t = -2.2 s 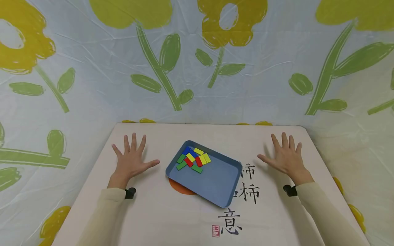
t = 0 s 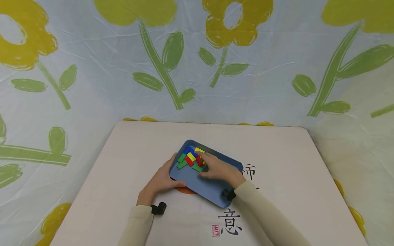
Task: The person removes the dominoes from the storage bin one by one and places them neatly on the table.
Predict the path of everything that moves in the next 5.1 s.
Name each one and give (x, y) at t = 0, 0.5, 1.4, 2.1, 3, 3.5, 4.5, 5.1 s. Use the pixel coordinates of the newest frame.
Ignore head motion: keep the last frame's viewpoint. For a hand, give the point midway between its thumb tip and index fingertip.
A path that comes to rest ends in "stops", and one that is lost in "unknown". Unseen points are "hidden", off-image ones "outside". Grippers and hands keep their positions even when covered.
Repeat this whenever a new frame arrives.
green domino: (197, 168) (197, 169) (198, 170) (221, 152) (239, 150) stops
right hand: (196, 164) (195, 170) (196, 173) (220, 153) (238, 151) (239, 151) (236, 147) (219, 148)

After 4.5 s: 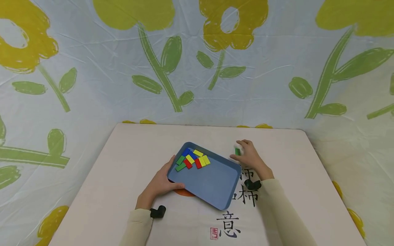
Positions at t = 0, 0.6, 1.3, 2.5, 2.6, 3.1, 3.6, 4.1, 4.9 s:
yellow domino: (206, 160) (206, 160) (206, 160) (202, 163) (202, 163) (203, 164) (214, 154) (234, 148) (243, 152)
right hand: (235, 148) (217, 150) (207, 160) (201, 165) (201, 165) (202, 166) (214, 156) (234, 150) (243, 154)

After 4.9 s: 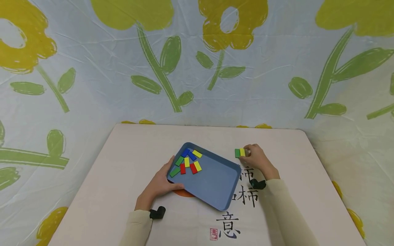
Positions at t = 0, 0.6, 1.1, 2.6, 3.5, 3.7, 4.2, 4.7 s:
yellow domino: (198, 166) (198, 166) (198, 166) (198, 166) (220, 151) (230, 149) (246, 153) (248, 153)
right hand: (243, 154) (243, 152) (226, 145) (197, 169) (220, 152) (230, 150) (246, 155) (249, 155)

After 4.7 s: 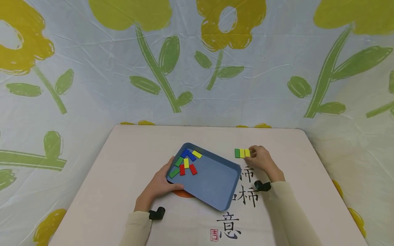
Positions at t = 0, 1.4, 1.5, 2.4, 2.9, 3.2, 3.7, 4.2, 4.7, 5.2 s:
red domino: (193, 169) (193, 169) (193, 169) (193, 169) (193, 169) (193, 169) (193, 169) (193, 169) (194, 168) (202, 161)
right hand: (248, 154) (249, 154) (249, 153) (218, 149) (199, 159) (195, 164) (193, 169) (193, 171) (193, 170) (201, 163)

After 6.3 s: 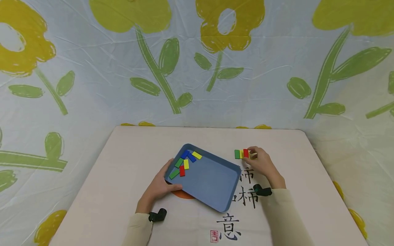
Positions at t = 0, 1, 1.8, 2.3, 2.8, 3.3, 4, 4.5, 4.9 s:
right hand: (247, 155) (254, 156) (253, 157) (252, 154) (234, 148) (205, 156) (187, 168) stops

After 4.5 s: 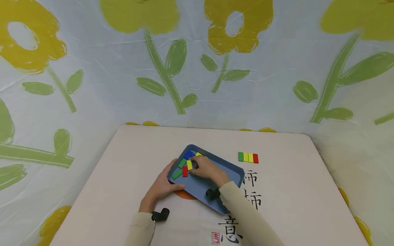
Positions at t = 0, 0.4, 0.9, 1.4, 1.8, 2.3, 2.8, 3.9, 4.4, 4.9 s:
yellow domino: (190, 165) (190, 165) (191, 166) (198, 161) (210, 155) (231, 153) (253, 159) (261, 158) stops
right hand: (189, 168) (188, 167) (189, 168) (197, 163) (210, 157) (232, 154) (253, 159) (263, 160) stops

